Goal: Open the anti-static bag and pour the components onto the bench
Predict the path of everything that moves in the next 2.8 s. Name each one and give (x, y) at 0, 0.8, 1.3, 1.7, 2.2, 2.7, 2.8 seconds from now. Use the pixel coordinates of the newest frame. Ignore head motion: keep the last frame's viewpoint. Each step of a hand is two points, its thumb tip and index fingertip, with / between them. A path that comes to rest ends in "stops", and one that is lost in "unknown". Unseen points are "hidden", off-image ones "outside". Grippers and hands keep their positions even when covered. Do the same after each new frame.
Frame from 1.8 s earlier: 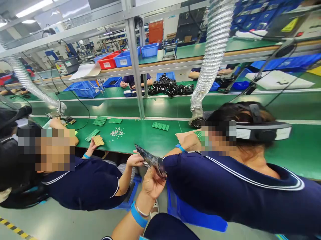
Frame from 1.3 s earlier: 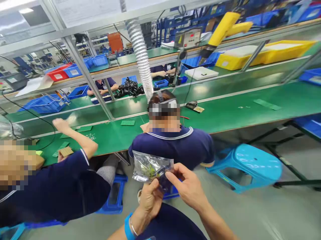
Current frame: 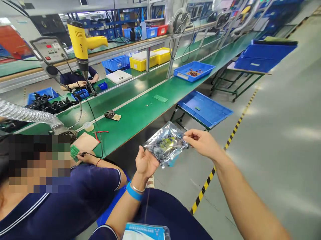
silver anti-static bag: (166, 143) (163, 118) (163, 108) (162, 106) (162, 107) (159, 104) (159, 105)
left hand: (141, 145)/(157, 141) (151, 112)/(155, 111) (158, 102)/(162, 99) (170, 98)/(165, 92) (160, 85)/(161, 90) (154, 85)/(154, 90) (155, 86)/(154, 92)
right hand: (183, 139)/(183, 139) (177, 98)/(176, 104) (183, 85)/(181, 91) (169, 85)/(169, 91) (161, 80)/(164, 86) (157, 80)/(159, 86) (157, 82)/(158, 86)

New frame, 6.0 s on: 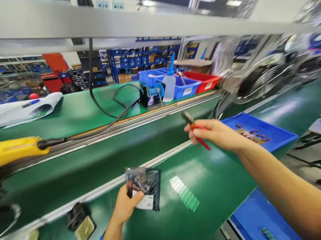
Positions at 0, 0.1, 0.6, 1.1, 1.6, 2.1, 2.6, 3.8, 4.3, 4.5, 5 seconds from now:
silver anti-static bag: (143, 189) (146, 198) outside outside outside outside outside outside outside outside outside
red-handled cutting pliers: (196, 129) (194, 183) outside outside outside outside outside outside outside outside outside
left hand: (142, 196)/(138, 194) (145, 203)/(139, 201) outside outside outside outside outside outside/(142, 236) outside/(140, 236) outside outside
right hand: (193, 133)/(188, 133) (193, 190)/(188, 184) outside outside outside outside outside outside outside outside outside

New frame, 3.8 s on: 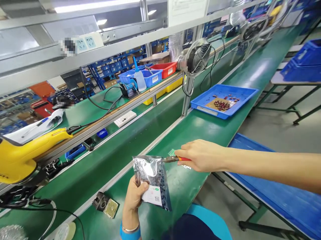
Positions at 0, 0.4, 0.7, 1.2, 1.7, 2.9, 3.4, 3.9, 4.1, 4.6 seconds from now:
silver anti-static bag: (152, 181) (151, 181) (151, 181) (150, 181) (151, 183) hidden (138, 163) (146, 162) (150, 159) (161, 172)
red-handled cutting pliers: (177, 159) (183, 151) (182, 157) (182, 159) (179, 160) (173, 67) (144, 66) (148, 76) stops
left hand: (148, 184)/(146, 177) (147, 184)/(145, 177) (148, 185)/(146, 181) (149, 185)/(145, 185) (146, 186)/(146, 182) unknown
right hand: (180, 162)/(182, 159) (184, 154)/(182, 151) (183, 161)/(189, 160) (183, 162)/(188, 162) (183, 160)/(187, 161) (171, 70)/(175, 69) (139, 73)/(143, 69) (144, 154)/(146, 154) (148, 153)/(150, 153) (150, 152)/(152, 154)

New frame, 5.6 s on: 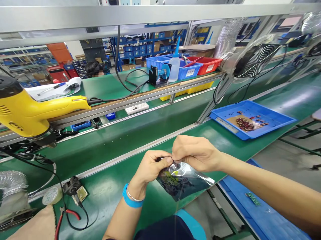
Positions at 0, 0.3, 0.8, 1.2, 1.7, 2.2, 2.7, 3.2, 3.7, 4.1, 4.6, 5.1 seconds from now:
silver anti-static bag: (183, 179) (183, 179) (181, 178) (184, 181) (181, 178) (180, 176) (159, 173) (145, 182) (164, 192) (160, 194) (162, 194) (163, 199)
thin silver strip of bag: hidden hidden hidden hidden hidden (205, 141) (168, 141) (139, 142) (119, 142) stops
left hand: (174, 161)/(175, 164) (175, 165)/(176, 165) (182, 172)/(177, 172) (183, 175)/(182, 170) (186, 176)/(181, 174) (180, 168)/(180, 164) (159, 170)/(158, 168) (145, 180)/(145, 180) (157, 187)/(159, 191) (153, 188)/(157, 195) (154, 188)/(158, 195) (154, 191)/(158, 199)
right hand: (178, 156)/(176, 161) (178, 157)/(178, 161) (181, 160)/(178, 164) (180, 162)/(184, 163) (181, 163)/(181, 165) (183, 156)/(184, 157) (170, 148)/(172, 151) (152, 159)/(142, 164) (164, 194)/(166, 195) (162, 195)/(164, 198) (163, 196)/(164, 199) (164, 200)/(166, 203)

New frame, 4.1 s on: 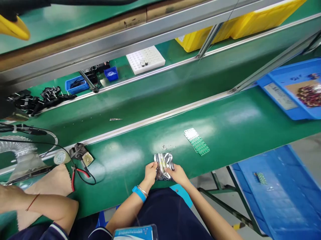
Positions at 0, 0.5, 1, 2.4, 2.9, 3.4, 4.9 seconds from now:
silver anti-static bag: (164, 166) (165, 166) (165, 170) (147, 162) (129, 150) (129, 151) (65, 217)
green circuit board panel: hidden hidden hidden hidden outside outside (125, 154)
left hand: (157, 161)/(159, 165) (158, 162)/(161, 165) (158, 164)/(161, 168) (137, 163)/(139, 157) (126, 171)/(119, 167) (127, 172)/(120, 168) (60, 222)/(67, 212)
right hand: (165, 168)/(166, 169) (166, 169)/(167, 169) (167, 172)/(168, 172) (154, 165)/(150, 160) (132, 152)/(137, 149) (128, 150)/(137, 151) (126, 169)/(128, 169)

